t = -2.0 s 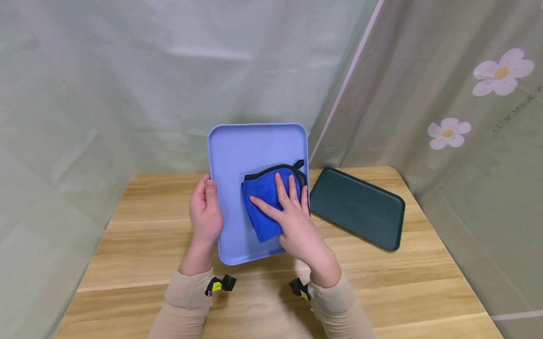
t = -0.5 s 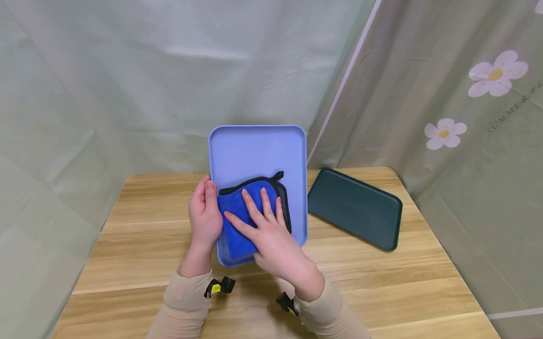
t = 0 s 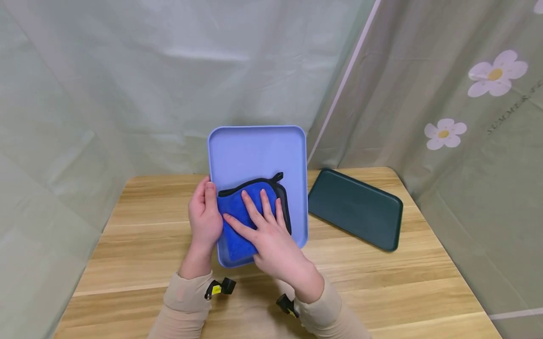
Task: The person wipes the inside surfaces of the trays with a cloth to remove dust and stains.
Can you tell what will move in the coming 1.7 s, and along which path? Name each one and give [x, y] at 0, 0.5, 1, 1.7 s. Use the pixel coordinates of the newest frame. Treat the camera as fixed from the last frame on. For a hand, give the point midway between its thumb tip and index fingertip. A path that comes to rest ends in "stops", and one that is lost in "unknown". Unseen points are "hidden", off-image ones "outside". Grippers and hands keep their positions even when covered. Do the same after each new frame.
blue cloth with black trim: [253, 217] [256, 215] [261, 211] [268, 207]
right hand: [234, 233] [239, 231] [246, 225] [255, 220]

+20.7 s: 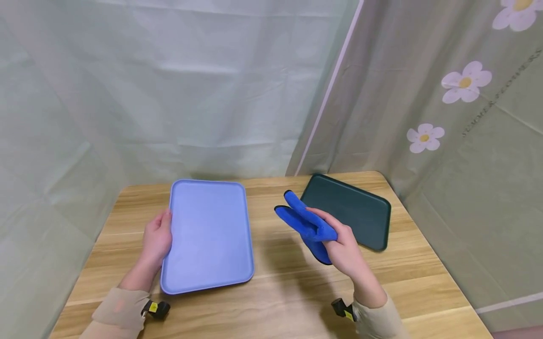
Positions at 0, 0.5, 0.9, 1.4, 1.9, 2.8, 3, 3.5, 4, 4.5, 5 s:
light blue tray: [208, 234] [207, 239] [206, 240] [214, 244] stops
blue cloth with black trim: [308, 226] [308, 227] [309, 228] [310, 230] [317, 228] [360, 218] [371, 214] [383, 215] stops
dark green tray: [344, 211] [344, 211] [344, 211] [344, 211] [344, 211] [344, 211] [344, 211] [344, 211] [344, 209] [339, 212] [334, 215]
left hand: [159, 212] [158, 217] [162, 219] [170, 226] [171, 221] [282, 217] [304, 226] [320, 222] [317, 227] [306, 221] [299, 218]
right hand: [305, 221] [304, 224] [306, 224] [306, 226] [313, 223] [359, 214] [369, 210] [384, 208] stops

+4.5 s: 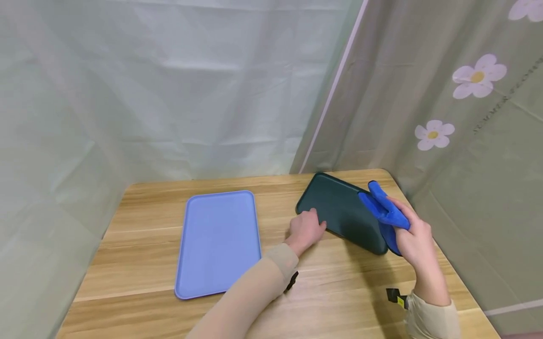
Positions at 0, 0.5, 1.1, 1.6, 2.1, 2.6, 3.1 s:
blue cloth with black trim: [385, 214] [387, 215] [383, 214] [382, 213] [382, 214] [375, 212] [368, 194]
dark green tray: [344, 212] [339, 215] [332, 217] [327, 220] [323, 221] [315, 219] [302, 220]
left hand: [310, 220] [302, 217] [294, 213] [284, 207] [272, 205] [267, 200] [260, 188]
right hand: [384, 206] [387, 206] [383, 207] [383, 205] [382, 206] [375, 205] [366, 185]

